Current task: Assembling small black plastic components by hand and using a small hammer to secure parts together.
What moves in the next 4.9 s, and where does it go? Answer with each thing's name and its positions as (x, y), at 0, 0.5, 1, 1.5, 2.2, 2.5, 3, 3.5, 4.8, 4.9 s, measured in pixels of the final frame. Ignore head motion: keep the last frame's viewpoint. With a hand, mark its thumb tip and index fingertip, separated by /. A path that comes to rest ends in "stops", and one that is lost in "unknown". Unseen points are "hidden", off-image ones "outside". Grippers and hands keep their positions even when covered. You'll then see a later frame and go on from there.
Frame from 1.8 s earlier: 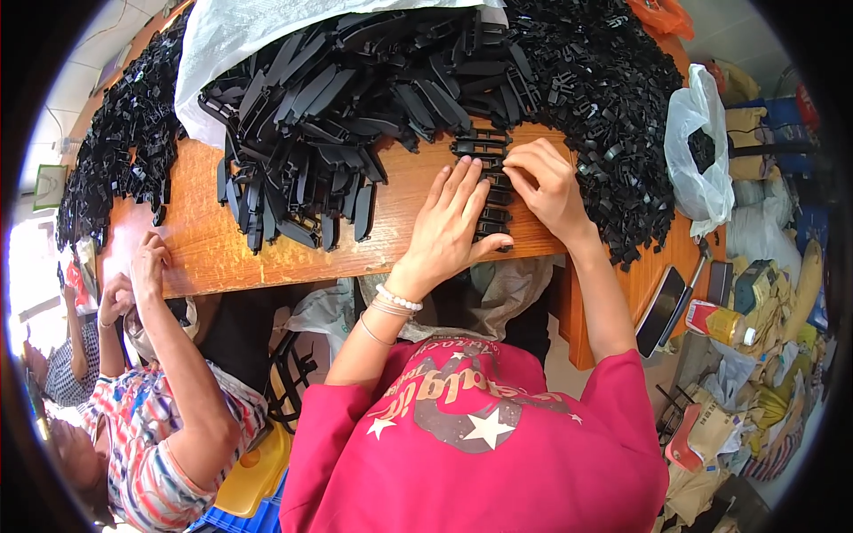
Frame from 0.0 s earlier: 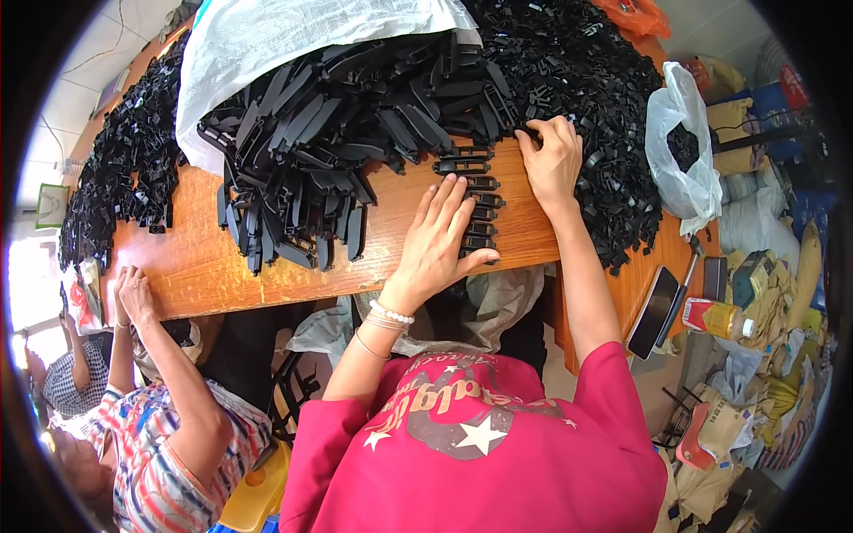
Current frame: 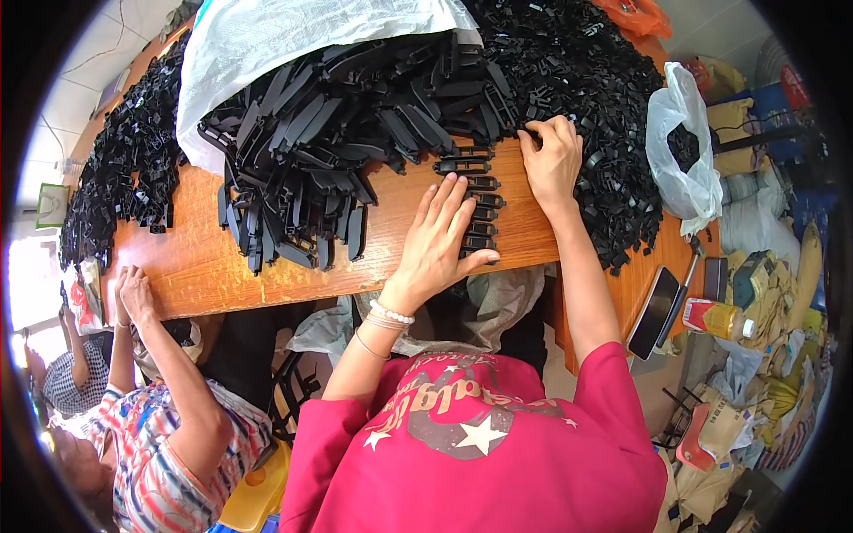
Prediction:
small black plastic clip: (530, 133) (479, 157) (473, 162) (475, 163) hidden hidden hidden hidden hidden hidden
small black plastic clip: hidden hidden hidden hidden (521, 165) (493, 150) (475, 148) hidden hidden hidden
small black plastic clip: hidden hidden hidden hidden hidden hidden hidden (522, 165) (480, 150) (475, 152)
left hand: (496, 255)/(470, 198) (500, 235)/(467, 176) (501, 235)/(467, 181) (498, 233)/(469, 179) (495, 229)/(465, 173) (498, 215)/(466, 162) (498, 218)/(466, 169) stops
right hand: (523, 133)/(531, 128) (487, 150)/(490, 150) (480, 157)/(482, 157) (483, 159)/(486, 159) (524, 170)/(522, 166) (503, 154)/(504, 145) (485, 149)/(482, 144) (526, 168)/(526, 154) (490, 155)/(485, 148) (490, 156)/(483, 149)

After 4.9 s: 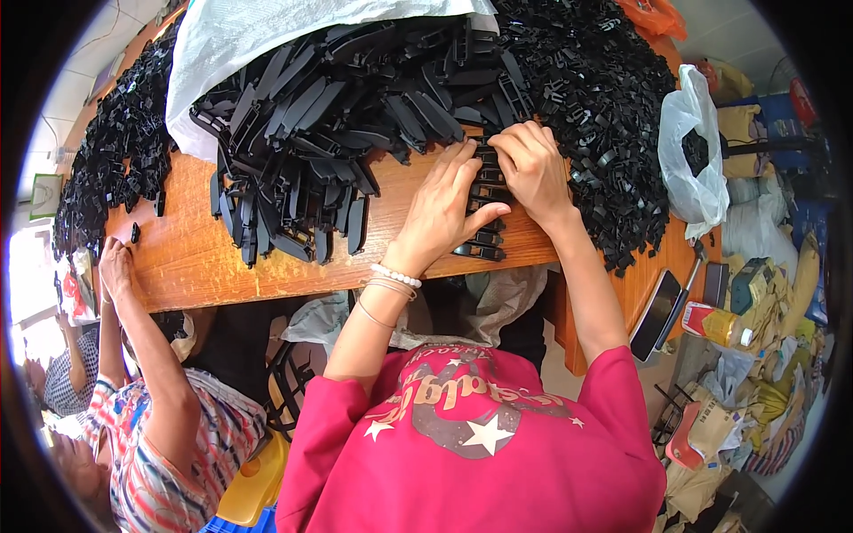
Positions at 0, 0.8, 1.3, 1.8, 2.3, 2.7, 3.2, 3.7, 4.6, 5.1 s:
flat dark hand tool: hidden hidden (531, 97) (532, 212) (519, 270) (496, 255) (489, 255) (490, 240) (501, 206) (506, 189)
left hand: (505, 211)/(477, 165) (481, 183)/(468, 162) (484, 203)/(477, 189) (522, 234)/(521, 207) (506, 278)/(507, 252) (464, 271)/(468, 260) (467, 274)/(468, 261) (468, 271)/(469, 259) (482, 272)/(477, 221) (487, 271)/(482, 216)
right hand: (503, 148)/(496, 140) (542, 129)/(544, 117) (529, 98)/(534, 96) (592, 203)/(554, 168) (610, 231)/(569, 283) (591, 237)/(543, 284) (578, 250)/(528, 291) (571, 219)/(531, 268) (568, 187)/(525, 229) (597, 166)/(556, 208)

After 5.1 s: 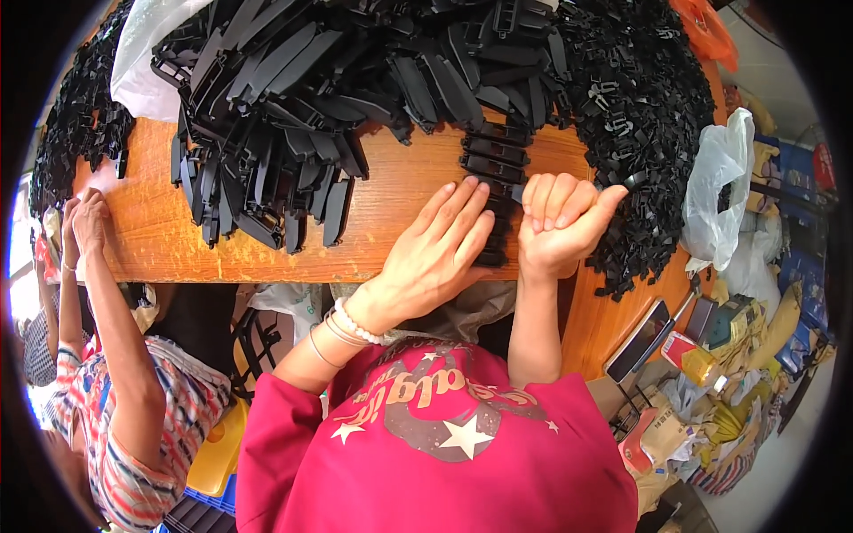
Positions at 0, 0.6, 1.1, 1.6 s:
flat dark hand tool: (520, 193) (523, 172) (515, 176) (506, 168)
left hand: (478, 274)/(484, 216) (488, 274)/(493, 205) (489, 276)/(485, 199) (487, 272)/(487, 194)
right hand: (631, 194)/(573, 229) (635, 177)/(577, 213) (620, 158)/(567, 199) (618, 146)/(563, 192)

